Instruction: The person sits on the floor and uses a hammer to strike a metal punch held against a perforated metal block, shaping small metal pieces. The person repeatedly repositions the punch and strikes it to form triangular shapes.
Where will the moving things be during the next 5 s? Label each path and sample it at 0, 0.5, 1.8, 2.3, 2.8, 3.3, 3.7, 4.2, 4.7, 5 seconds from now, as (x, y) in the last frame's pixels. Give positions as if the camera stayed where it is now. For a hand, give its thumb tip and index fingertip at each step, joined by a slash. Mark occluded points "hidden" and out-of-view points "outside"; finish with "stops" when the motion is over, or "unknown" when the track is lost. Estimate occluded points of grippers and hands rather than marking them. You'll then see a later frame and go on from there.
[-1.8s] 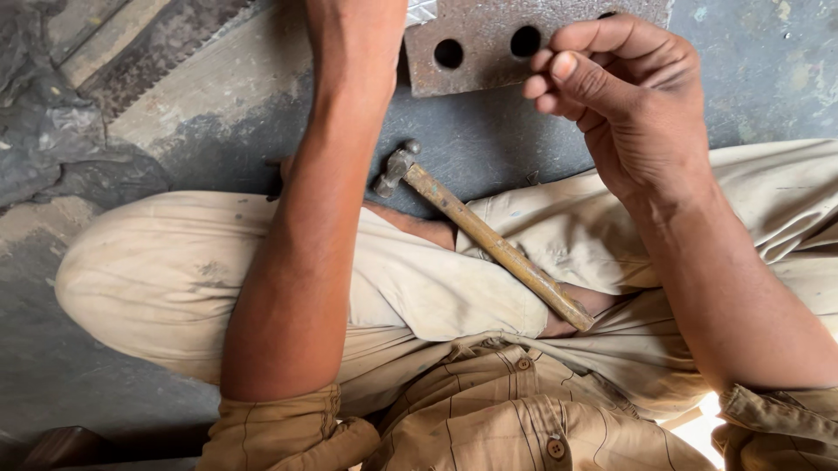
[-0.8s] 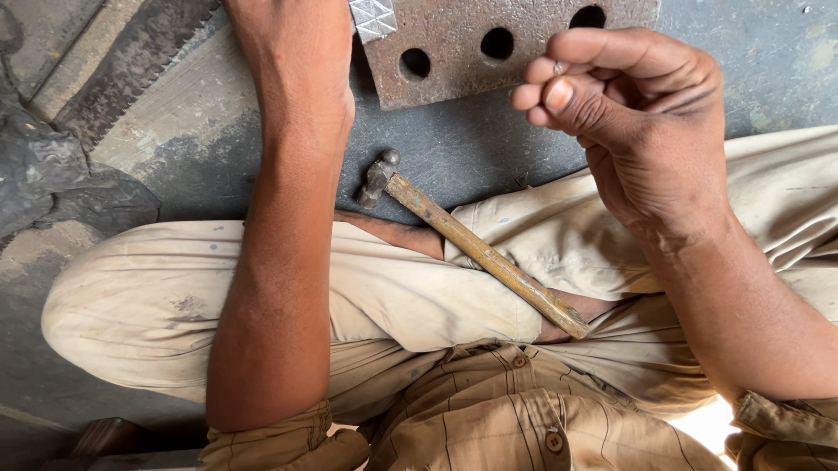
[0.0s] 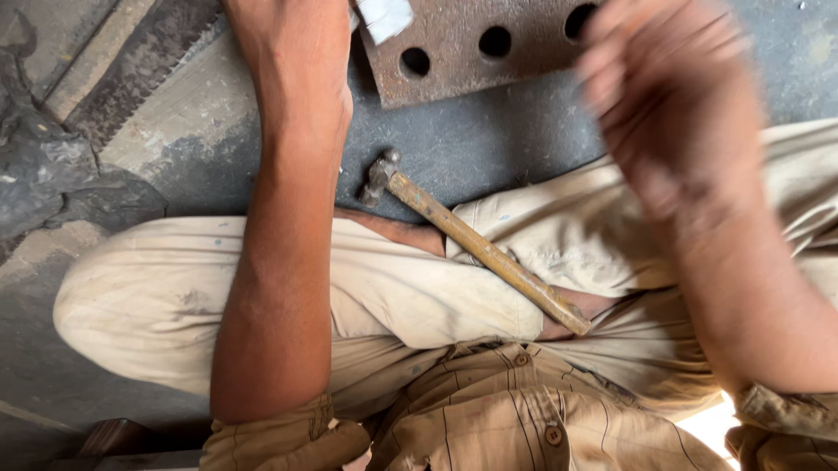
ball-peen hammer with wooden handle: (469, 239) (469, 239) (469, 239) (458, 226) (597, 283) outside (595, 186) (663, 298) outside (604, 223)
shiny metal strip with triangle pattern: (382, 16) hidden (442, 20) (447, 32) (450, 37) (449, 42) (449, 46) (449, 52) (450, 41) (451, 35)
right hand: (655, 9)/(634, 29) (487, 126)/(491, 115) (445, 156)/(466, 90) (462, 260)/(488, 241) (562, 320)/(571, 277) outside (569, 256)/(593, 265) (616, 348)/(614, 334) (750, 462)/(742, 431) (575, 291)/(583, 295)

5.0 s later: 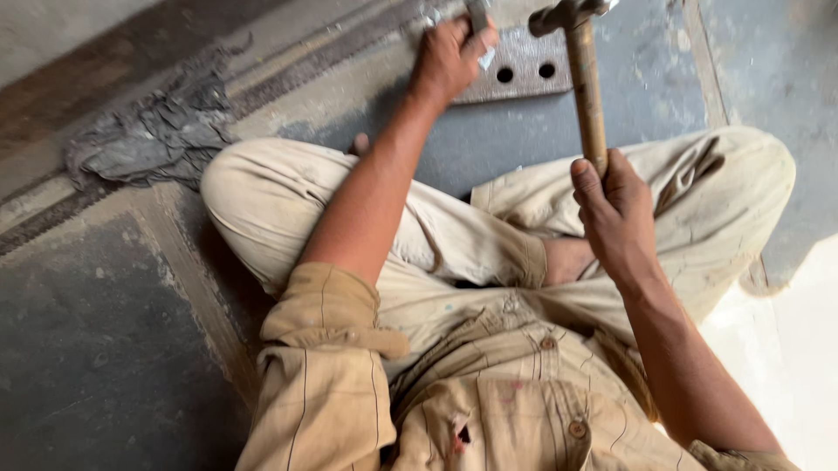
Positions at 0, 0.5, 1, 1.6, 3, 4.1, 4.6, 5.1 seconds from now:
ball-peen hammer with wooden handle: (588, 105) (653, 135) (589, 106) (615, 162) (635, 140) (591, 148) (610, 93) (568, 109)
steel chisel punch: (479, 18) (482, 28) (493, 39) (480, 34) (479, 34) (475, 32) (484, 41) (477, 26)
right hand: (578, 163)/(583, 186) (630, 201)/(618, 213) (589, 153)/(593, 164) (605, 221)/(601, 240) (619, 213)/(609, 228) (585, 200)/(586, 223) (584, 175)/(596, 189) (564, 161)/(579, 187)

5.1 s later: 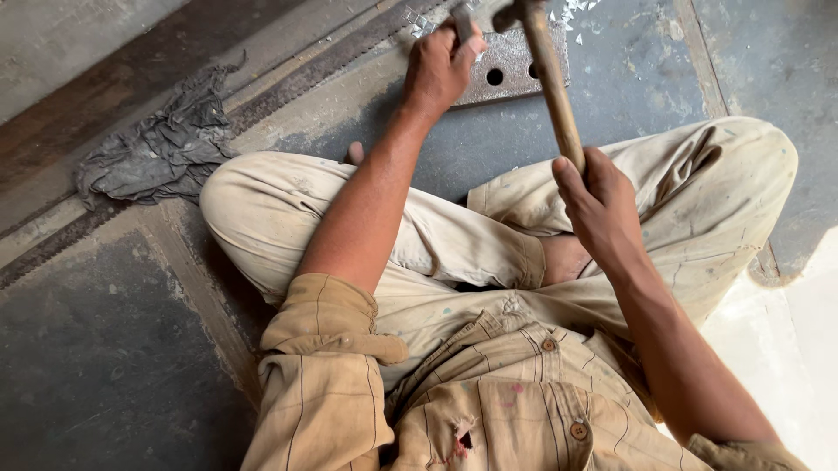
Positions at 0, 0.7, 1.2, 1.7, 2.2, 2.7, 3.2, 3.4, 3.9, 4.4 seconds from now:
ball-peen hammer with wooden handle: (558, 105) (544, 139) (545, 134) (517, 109) (526, 113) (520, 113) (519, 113) (521, 110) (564, 103) (597, 102)
steel chisel punch: (465, 27) (441, 26) (426, 25) (426, 18) (426, 12) (426, 6) outside (461, 5) (462, 18) (481, 31)
shiny metal strip with triangle pattern: hidden (443, 37) (446, 50) (458, 46) (470, 43) (464, 40) (466, 42) (472, 52) (472, 55) (445, 4)
left hand: (479, 36)/(474, 37) (456, 35)/(428, 27) (461, 24)/(442, 20) unknown
right hand: (557, 157)/(573, 181) (551, 193)/(549, 197) (551, 190)/(551, 181) (530, 173)/(544, 134) (535, 179)/(550, 137) (529, 176)/(545, 131) (528, 175)/(543, 130) (530, 170)/(546, 127) (558, 159)/(563, 141) (579, 167)/(572, 160)

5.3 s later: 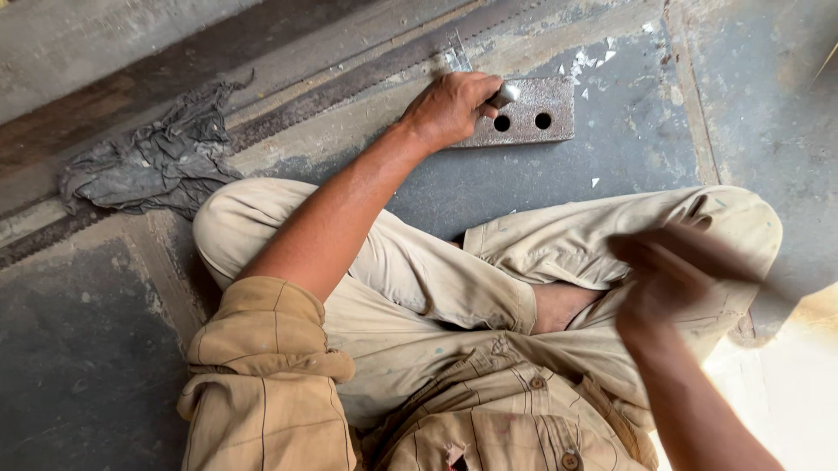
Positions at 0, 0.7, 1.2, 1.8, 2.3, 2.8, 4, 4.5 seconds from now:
ball-peen hammer with wooden handle: (727, 266) (599, 212) (782, 277) (595, 203) (625, 202) (627, 182) hidden (631, 196)
steel chisel punch: (501, 97) (486, 85) (500, 95) (480, 75) (484, 87) (493, 95) (492, 95) (488, 88)
shiny metal strip with triangle pattern: (460, 58) (460, 53) (461, 56) (479, 111) (481, 114) (460, 58) (461, 57) (480, 115)
right hand: (637, 233)/(632, 233) (583, 251)/(580, 271) (718, 282)/(699, 269) (582, 252)/(583, 273) (605, 260)/(599, 273) (601, 229)/(600, 242) (606, 235)/(607, 250) (607, 258)/(604, 277)

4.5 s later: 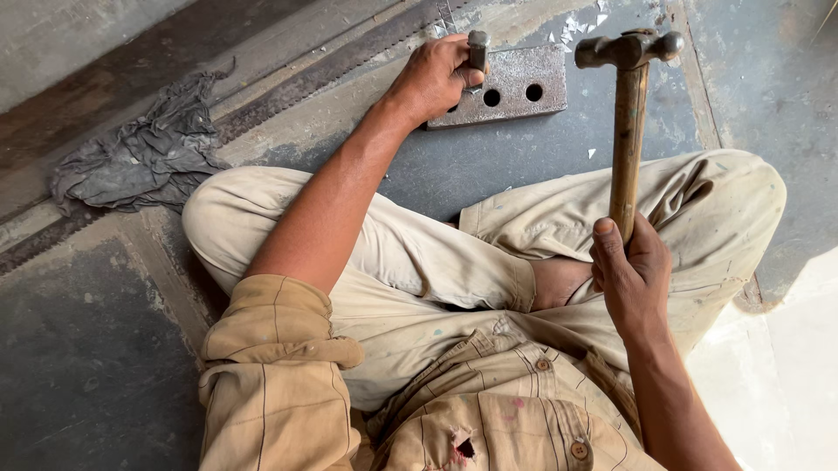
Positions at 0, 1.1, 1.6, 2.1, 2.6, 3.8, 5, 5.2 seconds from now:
ball-peen hammer with wooden handle: (626, 157) (578, 184) (612, 187) (794, 268) (587, 154) (547, 167) (534, 189) (534, 200)
shiny metal strip with triangle pattern: (470, 86) (469, 86) (471, 88) (448, 27) (469, 87) hidden hidden (467, 91)
left hand: (481, 77)/(476, 72) (474, 63)/(476, 58) (478, 74)/(476, 69) (479, 74)/(472, 74) (481, 71)/(479, 63) (484, 68)/(468, 55) (469, 82)/(458, 62) (469, 81)/(454, 66)
right hand: (604, 221)/(602, 242) (573, 231)/(569, 255) (590, 235)/(581, 249) (699, 242)/(669, 235) (573, 211)/(579, 233) (543, 233)/(547, 239) (535, 225)/(531, 245) (529, 220)/(528, 246)

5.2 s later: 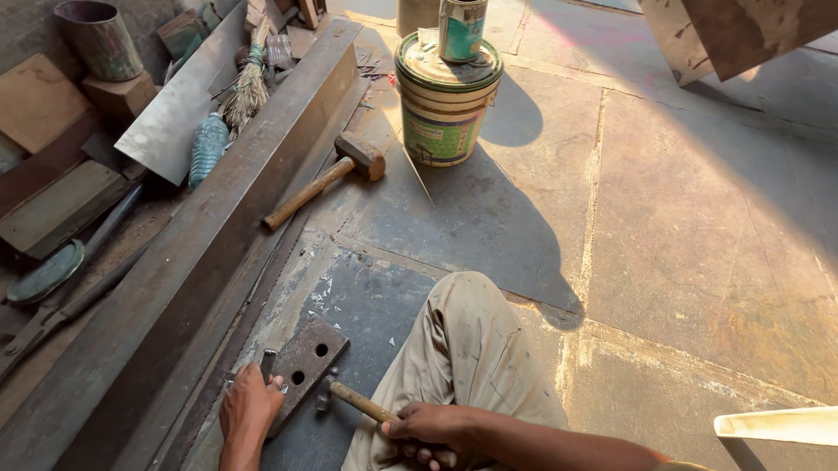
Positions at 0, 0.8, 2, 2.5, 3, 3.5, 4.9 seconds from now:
ball-peen hammer with wooden handle: (372, 409) (356, 402) (305, 363) (298, 390) (309, 386) (313, 375) (434, 334)
steel chisel punch: (267, 368) (234, 382) (220, 377) (219, 377) (186, 373) (223, 379) (258, 360)
shiny metal strip with triangle pattern: (280, 387) (266, 395) (245, 395) (248, 392) (245, 401) (257, 382) hidden
left hand: (280, 379)/(264, 380) (268, 386)/(237, 403) (243, 394)/(207, 389) (246, 391)/(211, 389) (220, 368)/(199, 384) (238, 373)/(229, 378) (264, 371)/(245, 360)
right hand: (381, 426)/(401, 442) (362, 421)/(381, 439) (338, 407)/(359, 401) (333, 416)/(357, 406) (339, 414)/(366, 404) (341, 400)/(367, 404) (368, 362)/(375, 368)

